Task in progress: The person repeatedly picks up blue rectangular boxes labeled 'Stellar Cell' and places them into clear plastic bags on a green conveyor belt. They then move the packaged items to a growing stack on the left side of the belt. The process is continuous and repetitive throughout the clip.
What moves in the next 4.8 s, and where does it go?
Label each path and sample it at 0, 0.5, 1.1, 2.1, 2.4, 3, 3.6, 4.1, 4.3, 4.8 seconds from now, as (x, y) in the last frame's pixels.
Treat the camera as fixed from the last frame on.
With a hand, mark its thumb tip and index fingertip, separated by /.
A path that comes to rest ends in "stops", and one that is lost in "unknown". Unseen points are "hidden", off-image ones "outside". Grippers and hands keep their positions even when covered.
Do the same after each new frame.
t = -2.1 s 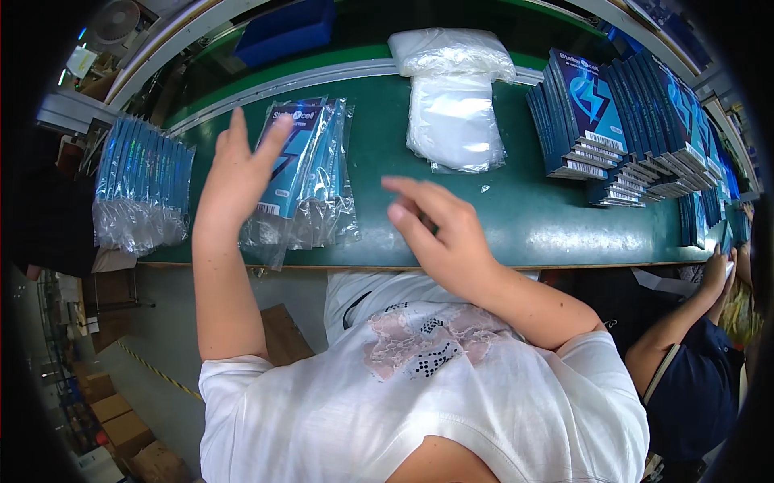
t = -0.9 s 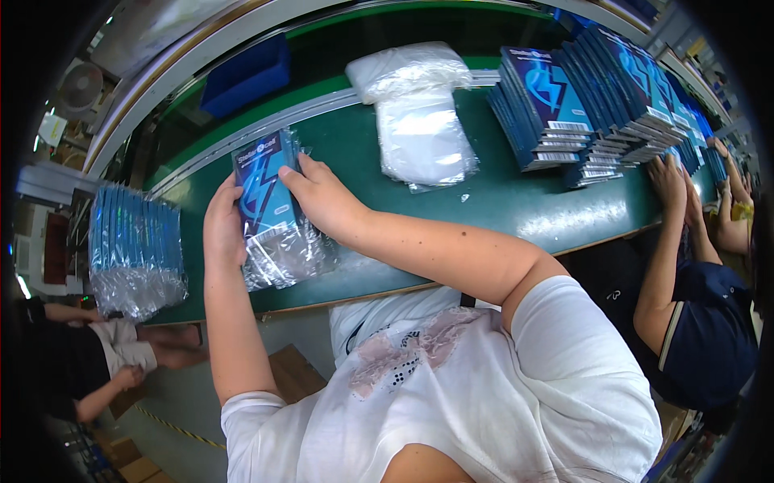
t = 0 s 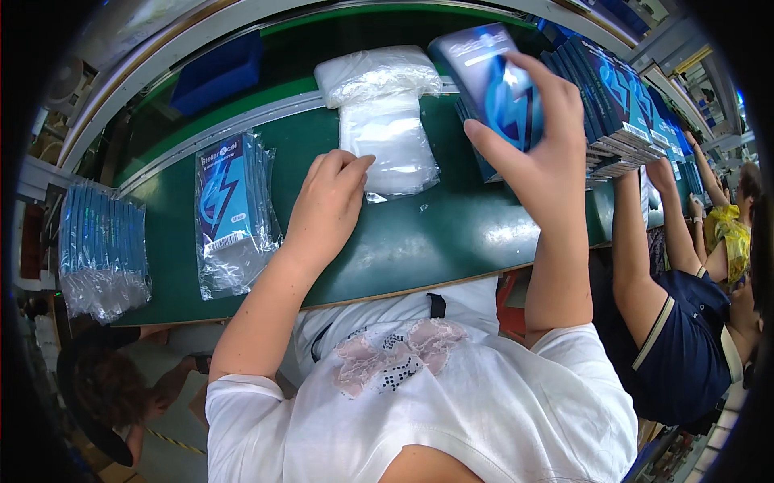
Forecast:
blue Stellar Cell box: (498, 91) (414, 238) (415, 212) (418, 222) (190, 152) (221, 189) stops
blue Stellar Cell box: hidden (514, 112) (514, 112) (514, 112) (514, 112) (501, 106) (468, 192) (422, 222) (412, 210) (373, 191)
clear plastic bag: (387, 151) (387, 149) (385, 144) (410, 240) (197, 163) (224, 211) stops
clear plastic bag: hidden hidden hidden hidden hidden hidden (385, 151) (384, 142) (383, 143) (340, 154)
left hand: (359, 178)/(371, 161) (354, 190)/(365, 170) (367, 189)/(368, 177) (343, 204)/(405, 207) (226, 192)/(186, 127) (338, 208)/(325, 166) (362, 183)/(373, 163) (355, 178)/(361, 165) (367, 194)/(375, 173) (346, 179)/(356, 163)
right hand: (478, 121)/(521, 53) (432, 215)/(398, 190) (428, 191)/(422, 178) (391, 270)/(370, 265) (388, 322)/(352, 283) (471, 112)/(514, 75) (471, 170)/(431, 165) (433, 195)/(416, 174) (423, 186)/(424, 176) (391, 236)/(403, 181)

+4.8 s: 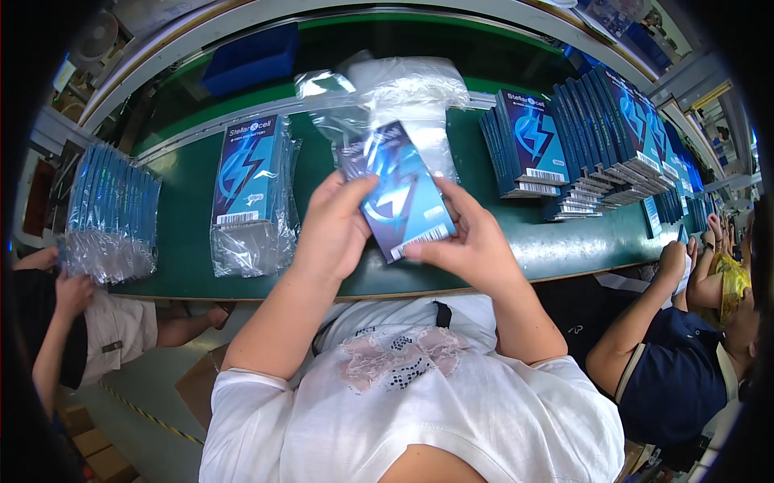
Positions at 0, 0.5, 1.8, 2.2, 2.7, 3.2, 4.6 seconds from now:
blue Stellar Cell box: (397, 191) (439, 235) (243, 165) (240, 164) stops
blue Stellar Cell box: (535, 138) (535, 138) (535, 138) (535, 138) (535, 138) (519, 137) (415, 194)
clear plastic bag: (369, 151) (427, 250) (245, 187) (243, 186) stops
left hand: (373, 175)/(383, 162) (389, 197)/(448, 221) (210, 173)/(243, 157) (210, 140)/(243, 140) (159, 159)/(151, 129) (376, 183)/(389, 172) (374, 173)/(367, 157)
right hand: (409, 236)/(425, 186) (412, 273)/(390, 264) (280, 157)/(286, 149) (275, 111)/(286, 126) (422, 82)/(446, 60) (502, 153)/(513, 113) (434, 179)/(433, 192)

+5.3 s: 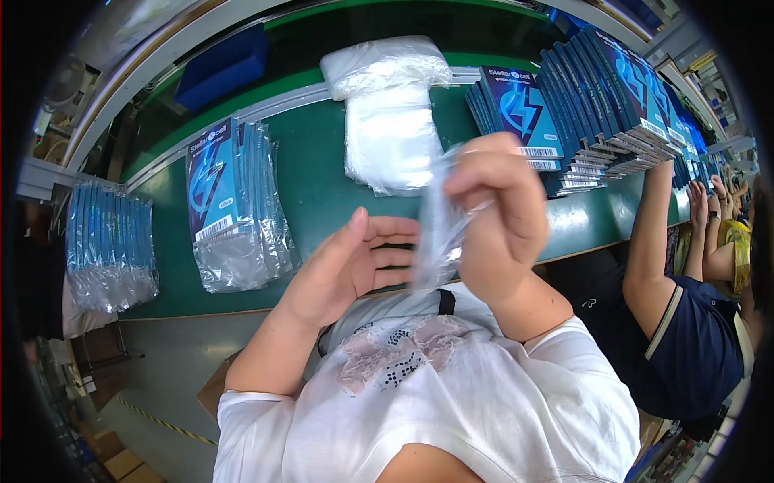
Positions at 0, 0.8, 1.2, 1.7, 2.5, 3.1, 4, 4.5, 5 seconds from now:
blue Stellar Cell box: (447, 223) (217, 167) (209, 177) stops
blue Stellar Cell box: (522, 117) (522, 117) (496, 110) (480, 213) (402, 257) (380, 245) (404, 240) (409, 240) (417, 277)
clear plastic bag: (443, 223) (221, 191) (215, 200) stops
clear plastic bag: hidden hidden (393, 145) (393, 145) (392, 143) (391, 142) (385, 139) (378, 141) (380, 156)
left hand: (358, 209)/(418, 220) (243, 191)/(218, 145) (367, 198)/(384, 181) (370, 181)/(375, 165) (362, 178)/(366, 170) (363, 179)/(367, 166) (357, 168)/(361, 163) (338, 192)/(339, 175) (333, 208)/(336, 193)
right hand: (460, 197)/(444, 187) (493, 112)/(502, 81) (486, 138)/(507, 98) (493, 187)/(455, 174) (417, 228)/(385, 203) (395, 208)/(364, 189) (410, 218)/(388, 181) (410, 221)/(402, 179) (419, 252)/(397, 202)

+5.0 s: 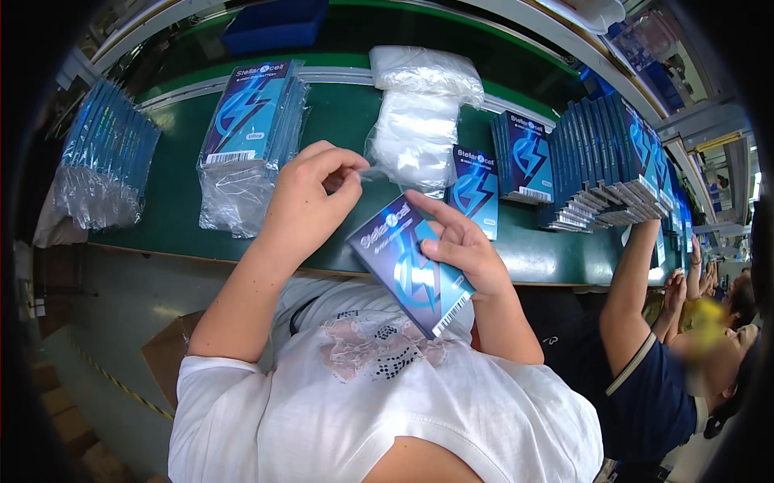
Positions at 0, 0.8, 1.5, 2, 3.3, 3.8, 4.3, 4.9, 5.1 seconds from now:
blue Stellar Cell box: (414, 266) (400, 256) (381, 214) (452, 232) (237, 116) stops
blue Stellar Cell box: (474, 191) (474, 191) (474, 191) (474, 191) (486, 238) (426, 247) (430, 218) (408, 146) (393, 127)
clear plastic bag: (411, 147) (411, 164) (365, 166) (448, 237) (231, 137) stops
clear plastic bag: hidden hidden hidden hidden (425, 144) (421, 144) (424, 152) (404, 125) (381, 94)
left hand: (354, 180)/(361, 167) (352, 192)/(357, 178) (375, 185)/(382, 166) (403, 223)/(438, 233) (394, 173)/(405, 164) (388, 190)/(400, 179) (399, 215)/(403, 192) (403, 186)/(412, 163) (405, 185)/(408, 154)
right hand: (424, 242)/(410, 195) (415, 241)/(429, 195) (398, 244)/(405, 203) (494, 228)/(480, 208) (489, 242)/(511, 207) (444, 231)/(427, 193) (446, 214)/(449, 220) (407, 226)/(452, 144) (426, 206)/(445, 157)

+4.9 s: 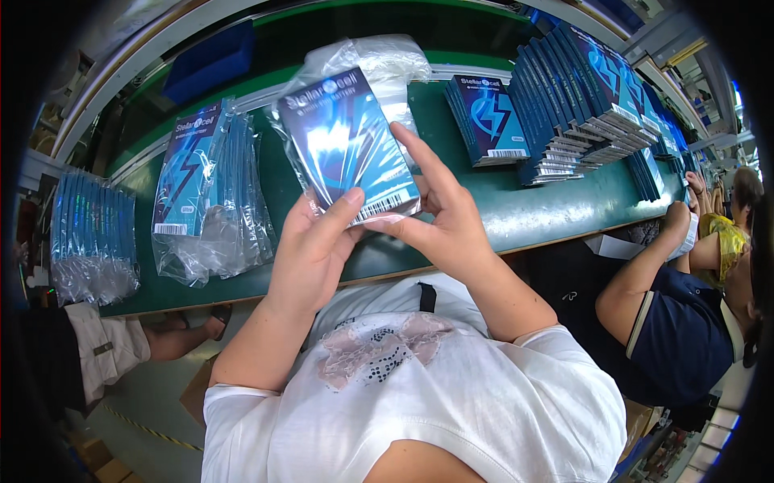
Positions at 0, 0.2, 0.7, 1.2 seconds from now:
blue Stellar Cell box: (350, 147) (328, 134) (326, 166) (354, 160)
clear plastic bag: (341, 127) (306, 105) (297, 140) (362, 171)
left hand: (354, 189)/(363, 162) (355, 188)/(353, 154) (317, 163)/(315, 139) (372, 194)/(394, 188)
right hand: (375, 226)/(398, 129) (384, 202)/(395, 144) (396, 195)/(396, 185) (408, 203)/(411, 184)

